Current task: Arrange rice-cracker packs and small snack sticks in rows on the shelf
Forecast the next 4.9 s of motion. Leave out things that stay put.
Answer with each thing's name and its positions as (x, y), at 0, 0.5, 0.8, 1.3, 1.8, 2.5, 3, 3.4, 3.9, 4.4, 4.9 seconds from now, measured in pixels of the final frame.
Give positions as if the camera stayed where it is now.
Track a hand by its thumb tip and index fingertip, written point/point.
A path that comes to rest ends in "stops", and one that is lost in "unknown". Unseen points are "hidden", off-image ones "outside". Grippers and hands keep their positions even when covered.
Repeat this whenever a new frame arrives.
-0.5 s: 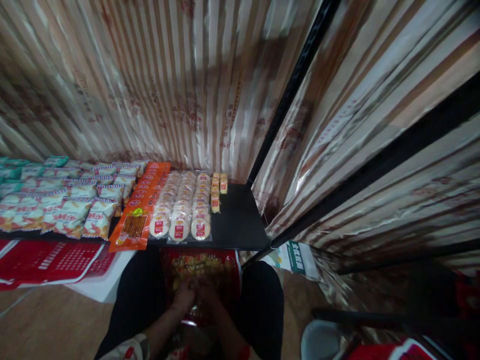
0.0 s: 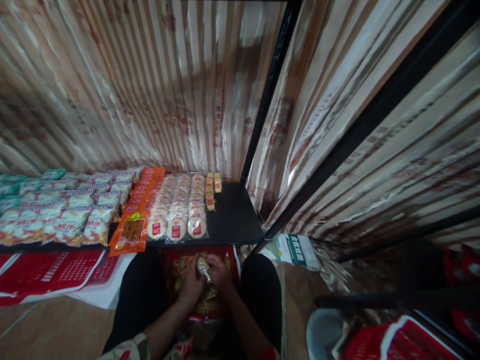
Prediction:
small yellow snack stick pack with red label: (203, 267) (207, 274) (207, 271) (212, 262) (215, 260) (219, 255) (219, 252) (221, 252) (226, 244) (224, 235) (225, 230)
left hand: (201, 276)/(199, 254) (200, 278)/(200, 260) (199, 276)/(199, 261) (206, 267)/(203, 258) (209, 266)/(206, 261) (215, 259)/(214, 263) (214, 253)/(217, 263) (216, 255)/(221, 266) (223, 245)/(224, 250) (222, 240)/(221, 239) (224, 239)/(224, 233)
right hand: (203, 265)/(205, 259) (206, 270)/(207, 263) (208, 267)/(209, 259) (219, 257)/(220, 246) (224, 256)/(222, 244) (226, 252)/(226, 238) (222, 252)/(223, 239) (223, 252)/(223, 244) (228, 243)/(229, 237) (227, 236)/(229, 230) (228, 231)/(228, 225)

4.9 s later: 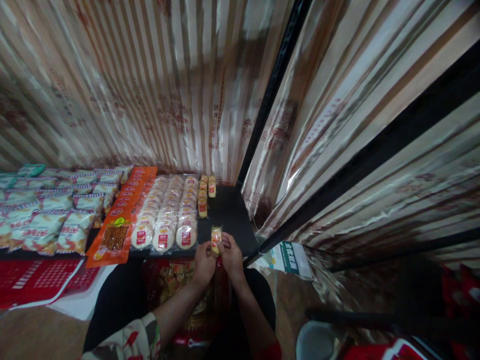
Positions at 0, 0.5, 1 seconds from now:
small yellow snack stick pack with red label: (216, 240) (218, 232) (220, 223)
left hand: (214, 250)/(215, 243) (216, 239)/(217, 235) (216, 229)/(219, 226)
right hand: (219, 242)/(220, 235) (222, 237)/(222, 235) (223, 228)/(223, 227)

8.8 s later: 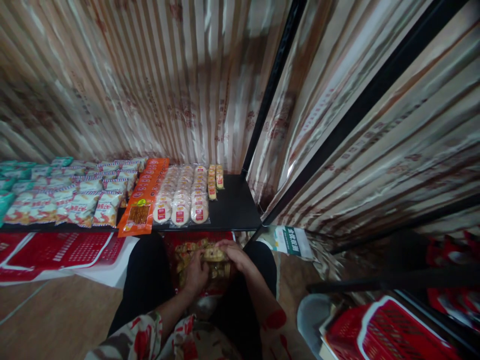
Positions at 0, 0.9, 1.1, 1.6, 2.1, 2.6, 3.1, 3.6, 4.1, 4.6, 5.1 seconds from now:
small yellow snack stick pack with red label: (214, 255) (222, 250) (224, 247) (224, 243) (225, 238) (224, 240) (224, 235) (228, 221) (232, 213) (232, 205) (234, 199)
left hand: (203, 265)/(206, 252) (217, 256)/(219, 249) (217, 254)/(219, 247) (220, 250)/(220, 243) (221, 247)/(220, 242) (218, 247)/(219, 247) (222, 241)/(223, 240) (229, 227)/(225, 227) (227, 219)/(227, 218) (228, 212)/(228, 209) (230, 203)/(232, 201)
right hand: (219, 248)/(217, 247) (228, 232)/(224, 240) (232, 228)/(224, 237) (239, 225)/(228, 231) (237, 224)/(230, 229) (226, 236)/(224, 234) (226, 237)/(223, 231) (231, 227)/(230, 221) (234, 217)/(234, 212) (236, 210)/(235, 206) (236, 204)/(236, 201)

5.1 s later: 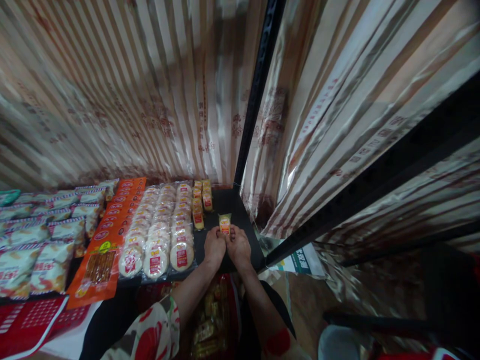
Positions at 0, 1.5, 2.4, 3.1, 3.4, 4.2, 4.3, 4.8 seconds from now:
small yellow snack stick pack with red label: (225, 226) (221, 193) (217, 190) (217, 188) (216, 186) (216, 185) (216, 189) (216, 189)
left hand: (219, 233)/(222, 229) (234, 198)/(236, 193) (232, 198)/(233, 193) unknown
right hand: (228, 234)/(227, 229) (221, 199)/(220, 198) (214, 194)/(218, 192) unknown

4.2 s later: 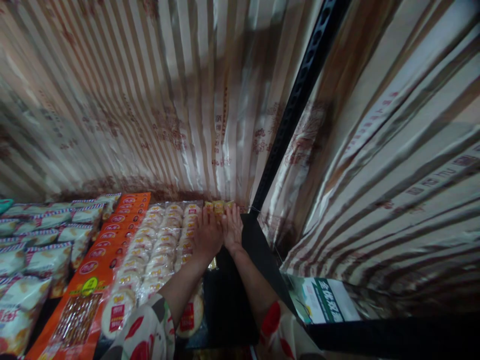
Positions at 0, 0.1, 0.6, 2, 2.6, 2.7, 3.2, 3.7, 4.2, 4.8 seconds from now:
small yellow snack stick pack with red label: hidden hidden hidden hidden hidden hidden hidden hidden (204, 352) outside
left hand: (218, 221)/(212, 211) (221, 221)/(213, 211) (229, 242)/(230, 244) outside outside/(198, 353) outside/(199, 347) (196, 351)/(203, 347) (198, 348)/(201, 350) (200, 356)/(198, 346) outside
right hand: (225, 217)/(227, 207) (226, 218)/(228, 207) (231, 239)/(227, 230) outside outside/(189, 355) outside/(189, 351) unknown

